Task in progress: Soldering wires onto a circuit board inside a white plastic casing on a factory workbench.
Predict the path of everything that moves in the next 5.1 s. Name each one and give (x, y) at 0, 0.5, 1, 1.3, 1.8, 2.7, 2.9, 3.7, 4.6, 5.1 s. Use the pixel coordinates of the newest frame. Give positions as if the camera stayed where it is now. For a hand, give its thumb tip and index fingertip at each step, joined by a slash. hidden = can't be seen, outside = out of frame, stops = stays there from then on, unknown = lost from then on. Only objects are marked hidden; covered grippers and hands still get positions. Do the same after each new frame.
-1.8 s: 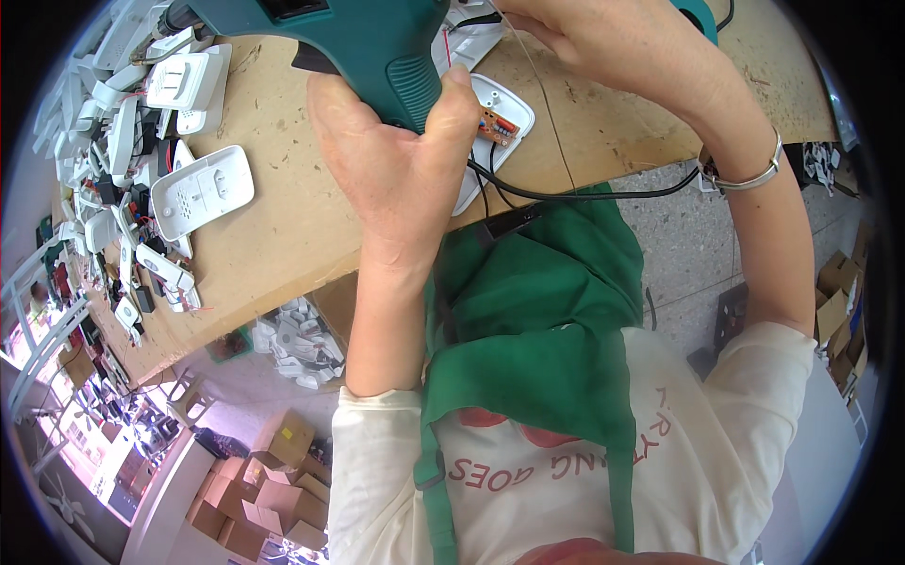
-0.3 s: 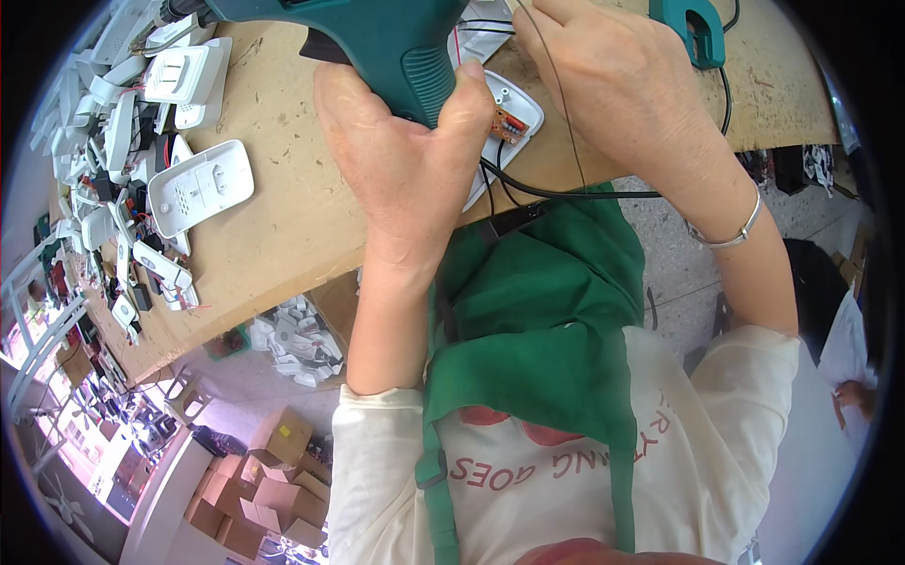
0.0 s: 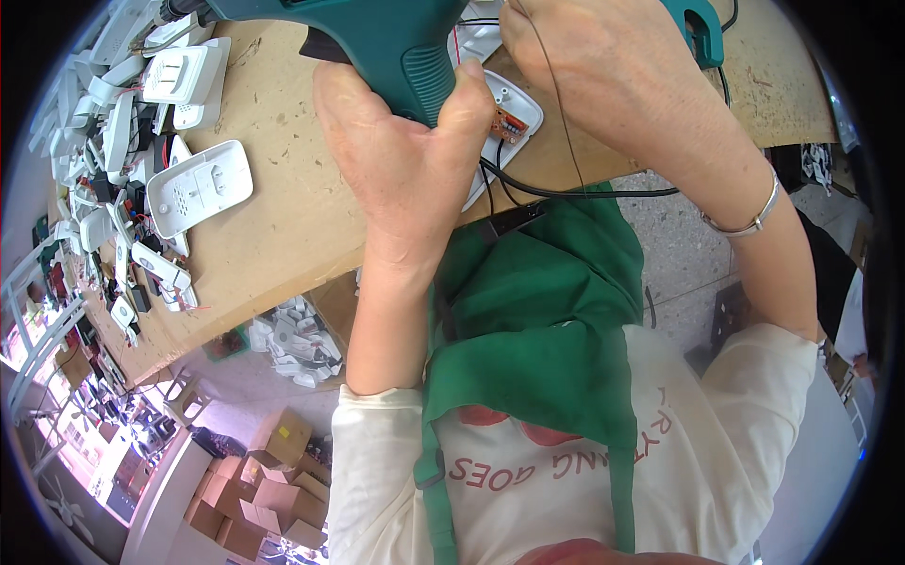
teal soldering gun: (371, 28) (369, 6) (291, 8) outside outside outside outside outside outside outside
black tweezers: (489, 21) (503, 12) outside outside outside outside outside outside outside outside
left hand: (471, 83)/(404, 51) (480, 72)/(414, 44) (431, 65)/(358, 33) (486, 14)/outside outside (573, 26)/(501, 1) (543, 27)/(470, 5) (490, 48)/(413, 35) (467, 56)/(379, 12) (473, 50)/(396, 12)
right hand: (541, 62)/(556, 62) (556, 33)/(550, 22) (500, 91)/(516, 71) outside outside (621, 19)/outside (604, 15)/outside (571, 36)/(577, 29) outside outside

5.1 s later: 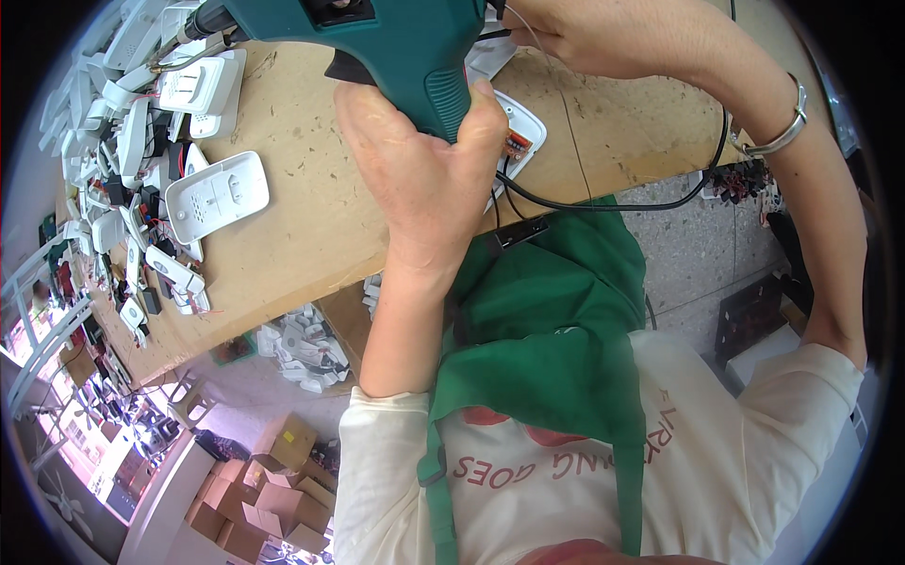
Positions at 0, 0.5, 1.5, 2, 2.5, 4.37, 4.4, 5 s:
teal soldering gun: (393, 34) (384, 28) (305, 43) (301, 98) (272, 103) (789, 118) (793, 115) (807, 96)
black tweezers: (501, 32) (512, 59) (795, 124) hidden hidden hidden hidden hidden
white plastic casing shell: (491, 51) (491, 51) (491, 51) (491, 51) (491, 51) (585, 29) (591, 33) (384, 283)
white cover with circuit board and wires: (515, 141) (515, 141) (515, 141) (515, 141) (515, 141) (601, 38) (606, 44) (387, 289)
left hand: (482, 100)/(418, 65) (481, 97)/(413, 62) (434, 101)/(369, 66) (415, 135)/(353, 102) (449, 141)/(359, 106) (533, 158)/(517, 96) (538, 168)/(525, 114) (390, 321)/(368, 312)
right hand: (554, 43)/(559, 38) (560, 74)/(572, 71) (786, 133)/(790, 107) unknown

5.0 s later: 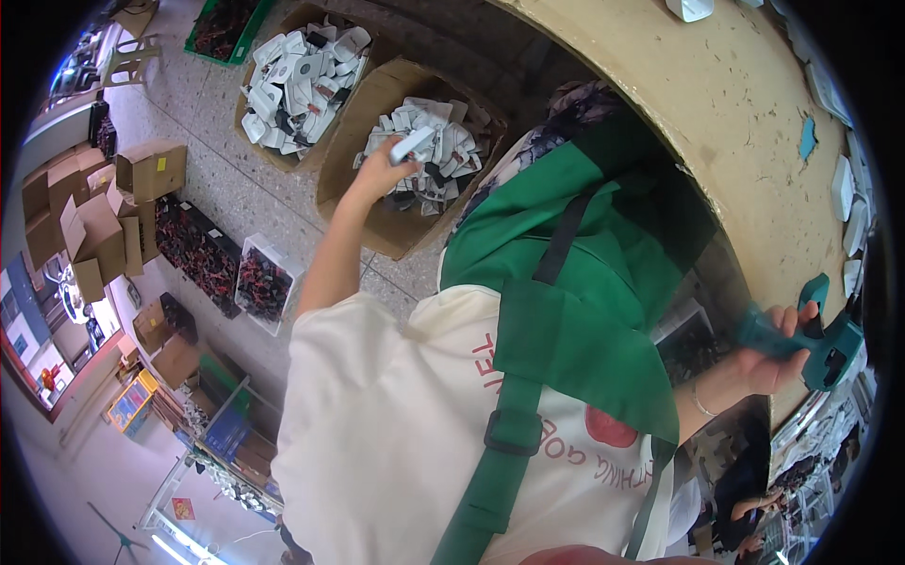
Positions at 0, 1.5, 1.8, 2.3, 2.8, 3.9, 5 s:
teal soldering gun: (826, 350) (799, 324) (801, 326) (803, 326) (802, 329) hidden (811, 331)
white plastic casing shell with plug: hidden outside hidden (792, 198) stops
white plastic casing shell with speaker holes: (690, 7) (690, 7) (690, 7) (705, 12) (777, 91) (803, 93) (803, 93)
white cover with circuit board and wires: hidden hidden hidden hidden outside outside (669, 38)
right hand: (801, 359)/(814, 315) (783, 353)/(794, 286) stops

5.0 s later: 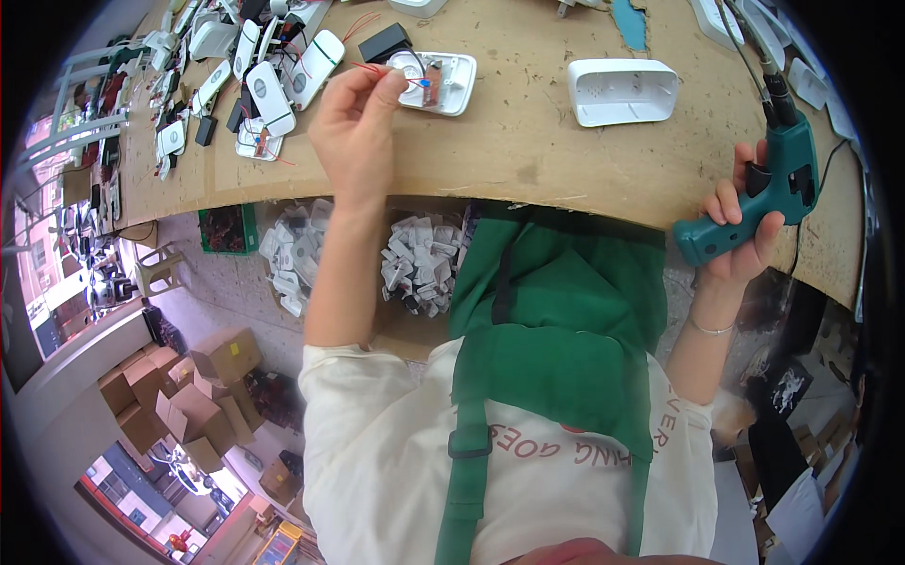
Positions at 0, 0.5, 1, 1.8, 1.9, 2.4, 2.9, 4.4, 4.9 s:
teal soldering gun: (782, 178) (761, 154) (754, 155) (587, 185) (583, 173) (558, 172) (551, 171) (725, 237) (727, 236)
white cover with circuit board and wires: (431, 82) (479, 105) (476, 111) (435, 159) (439, 157) (428, 179) (421, 181) (434, 171) (438, 172)
left hand: (399, 78)/(393, 68) (460, 103)/(471, 77) (467, 115)/(479, 75) (416, 159)/(432, 120) (418, 158)/(434, 124) (429, 165)/(435, 116) (427, 161)/(428, 122) (433, 131)/(436, 120) (428, 140)/(424, 130)
right hand: (777, 226)/(752, 143) (767, 192)/(732, 119) (752, 173)/(718, 112) (570, 245)/(547, 149) (561, 230)/(538, 144) (541, 222)/(517, 153) (532, 226)/(513, 142) (695, 289)/(698, 173) (696, 285)/(699, 174)

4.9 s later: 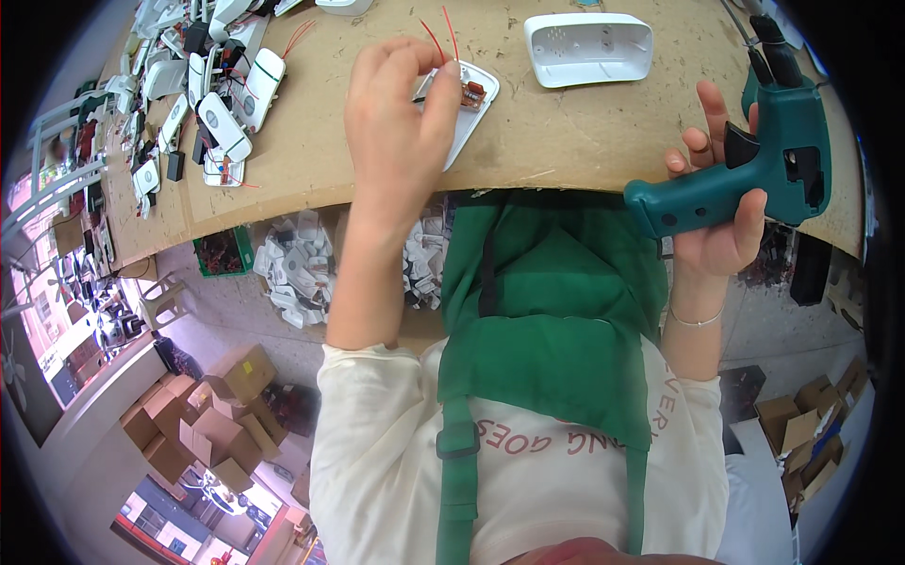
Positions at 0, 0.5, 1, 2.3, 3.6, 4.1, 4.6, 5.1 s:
teal soldering gun: (781, 155) (776, 138) (723, 90) (803, 199) (746, 200) (774, 251) (746, 255) (605, 115)
white plastic casing shell with plug: (588, 49) (588, 49) (564, 50) (554, 45) (560, 49) (536, 44) (492, 61) (492, 61)
white cover with circuit board and wires: (467, 109) (457, 111) (501, 133) (480, 131) stops
left hand: (452, 75)/(445, 65) (428, 74)/(419, 54) (482, 105)/(502, 79) (548, 63)/(540, 54) (534, 53)/(530, 44) (523, 56)/(511, 44) (650, 317)/(687, 239) (599, 206)/(611, 157)
right hand: (764, 206)/(740, 98) (765, 173)/(732, 82) (707, 105)/(666, 50) (751, 241)/(768, 154) (695, 247)/(710, 209) (734, 298)/(739, 218) (693, 276)/(725, 223) (745, 282)/(753, 254)

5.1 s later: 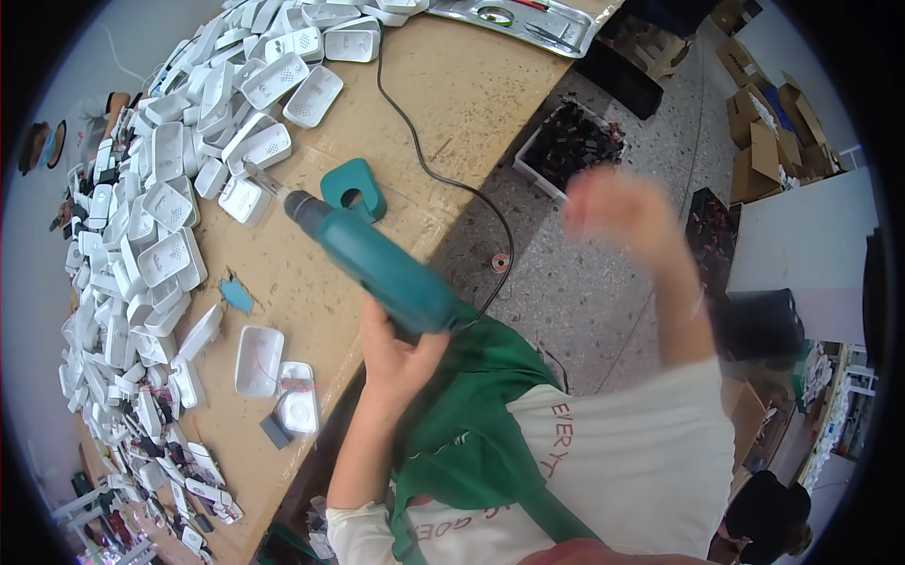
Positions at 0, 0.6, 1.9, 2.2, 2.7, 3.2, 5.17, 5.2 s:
teal soldering gun: (379, 266) (437, 302) (439, 328) (496, 364) (519, 372) (540, 365) stops
black tweezers: hidden hidden (571, 207) (600, 210) (610, 204) (626, 212) (614, 226) (619, 212)
left hand: (448, 318)/(413, 284) (473, 358)/(463, 322) (484, 379)/(470, 355) (476, 382)/(467, 351) (468, 384)/(473, 348) (478, 383)/(489, 345) stops
right hand: (586, 205)/(568, 180) (580, 29)/(581, 23) (582, 221)/(584, 213) (610, 223)/(612, 218) (615, 221)/(618, 214) (638, 229)/(640, 221) (634, 227)/(635, 218) (634, 218)/(636, 210)

